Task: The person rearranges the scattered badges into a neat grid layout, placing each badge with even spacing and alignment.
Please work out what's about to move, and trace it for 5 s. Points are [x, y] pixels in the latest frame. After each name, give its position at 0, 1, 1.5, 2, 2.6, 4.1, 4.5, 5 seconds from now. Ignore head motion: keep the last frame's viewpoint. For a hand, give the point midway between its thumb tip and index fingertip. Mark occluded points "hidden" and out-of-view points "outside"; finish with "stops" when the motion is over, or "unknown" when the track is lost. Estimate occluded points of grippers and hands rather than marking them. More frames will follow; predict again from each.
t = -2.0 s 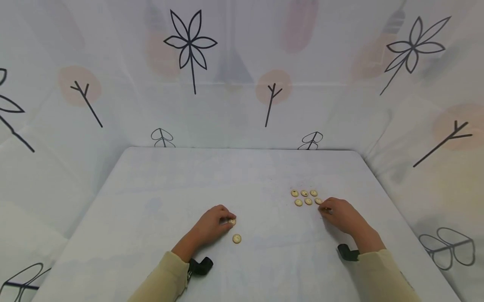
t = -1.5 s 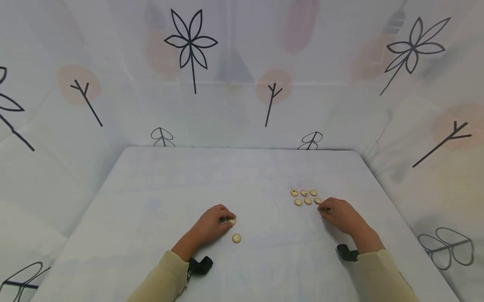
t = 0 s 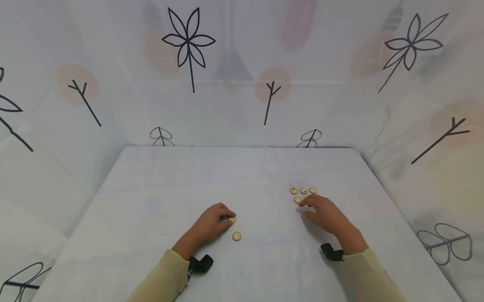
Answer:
round gold badge: [237, 237] [237, 237] [237, 237] [237, 237] [237, 238] [248, 229] [258, 223] [275, 217]
right hand: [310, 212] [285, 219] [272, 225] [259, 230] [244, 238] [254, 234] [263, 227] [279, 221]

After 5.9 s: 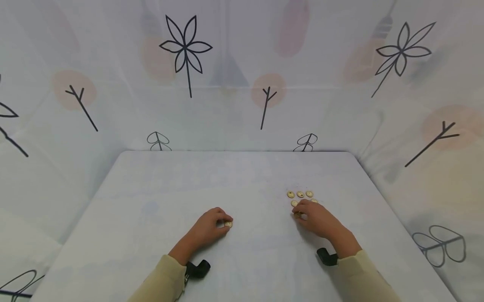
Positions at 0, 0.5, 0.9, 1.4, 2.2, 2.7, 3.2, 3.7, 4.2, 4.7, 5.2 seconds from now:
round gold badge: [298, 215] [306, 212] [309, 211] [310, 211] hidden hidden hidden hidden hidden hidden hidden
round gold badge: [228, 223] [228, 223] [229, 223] [228, 223] [228, 224] [238, 223] [255, 225] [267, 218] [277, 215] [287, 214] [294, 214]
right hand: [301, 218] [309, 215] [312, 213] stops

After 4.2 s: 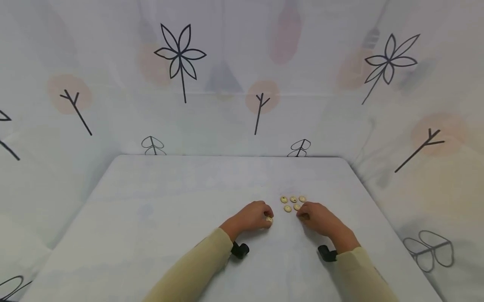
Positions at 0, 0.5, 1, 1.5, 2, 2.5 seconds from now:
round gold badge: [269, 219] [279, 218] [286, 218] [291, 218] stops
left hand: [279, 222] [289, 221] [296, 220] [300, 220] stops

